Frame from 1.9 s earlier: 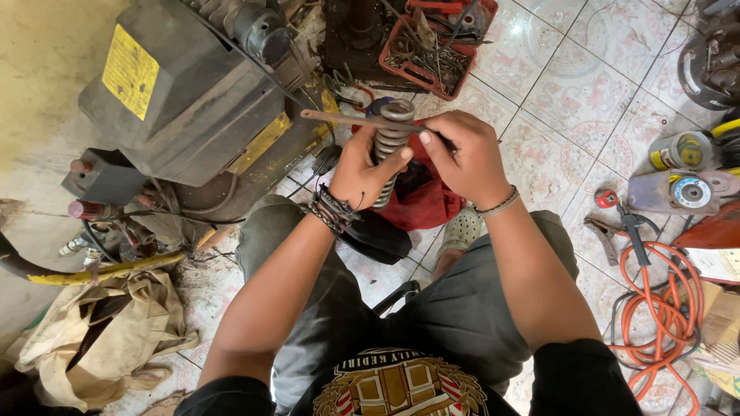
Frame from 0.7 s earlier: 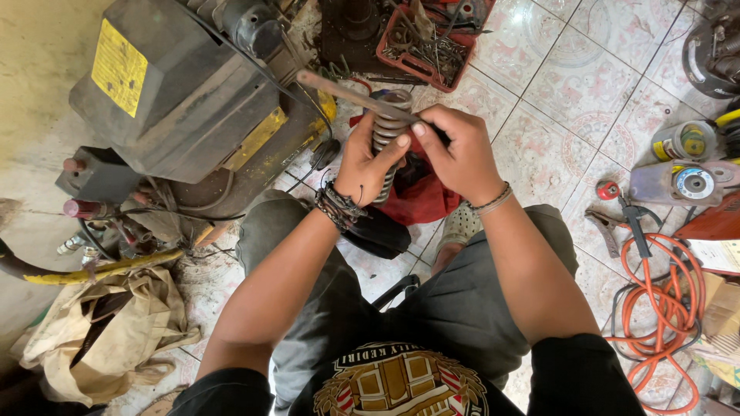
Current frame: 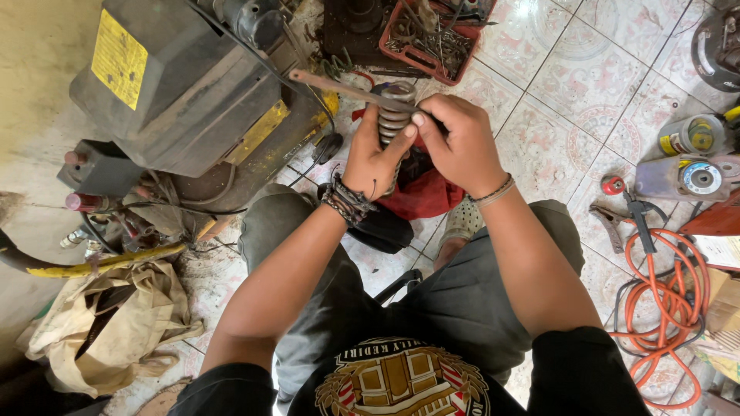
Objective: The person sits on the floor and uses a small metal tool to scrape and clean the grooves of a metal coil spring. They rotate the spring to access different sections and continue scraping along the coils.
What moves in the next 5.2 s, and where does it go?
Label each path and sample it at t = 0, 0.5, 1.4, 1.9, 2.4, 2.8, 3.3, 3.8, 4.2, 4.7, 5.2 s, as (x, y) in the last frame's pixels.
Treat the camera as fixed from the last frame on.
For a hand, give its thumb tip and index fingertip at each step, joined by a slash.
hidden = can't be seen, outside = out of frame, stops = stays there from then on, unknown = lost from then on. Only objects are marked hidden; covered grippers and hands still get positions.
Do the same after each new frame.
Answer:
metal coil spring: (393, 120) (388, 115) (394, 124) (399, 130) (400, 131) (401, 129) (404, 144) (402, 149) stops
thin rusty metal blade: (384, 103) (391, 105) (430, 97) (419, 107) (407, 112) (427, 101) (413, 126) stops
left hand: (413, 120)/(402, 103) (407, 123)/(390, 91) (407, 133)/(400, 109) (407, 140)/(407, 114) (401, 142)/(397, 117) (400, 142)/(399, 113) (407, 149)/(414, 127) (412, 152)/(407, 136) (415, 155)/(410, 138) stops
right hand: (419, 112)/(419, 123) (424, 113)/(425, 122) (470, 107)/(459, 109) (450, 110)/(448, 119) (436, 117)/(434, 125) (449, 106)/(447, 116) (443, 124)/(427, 122) stops

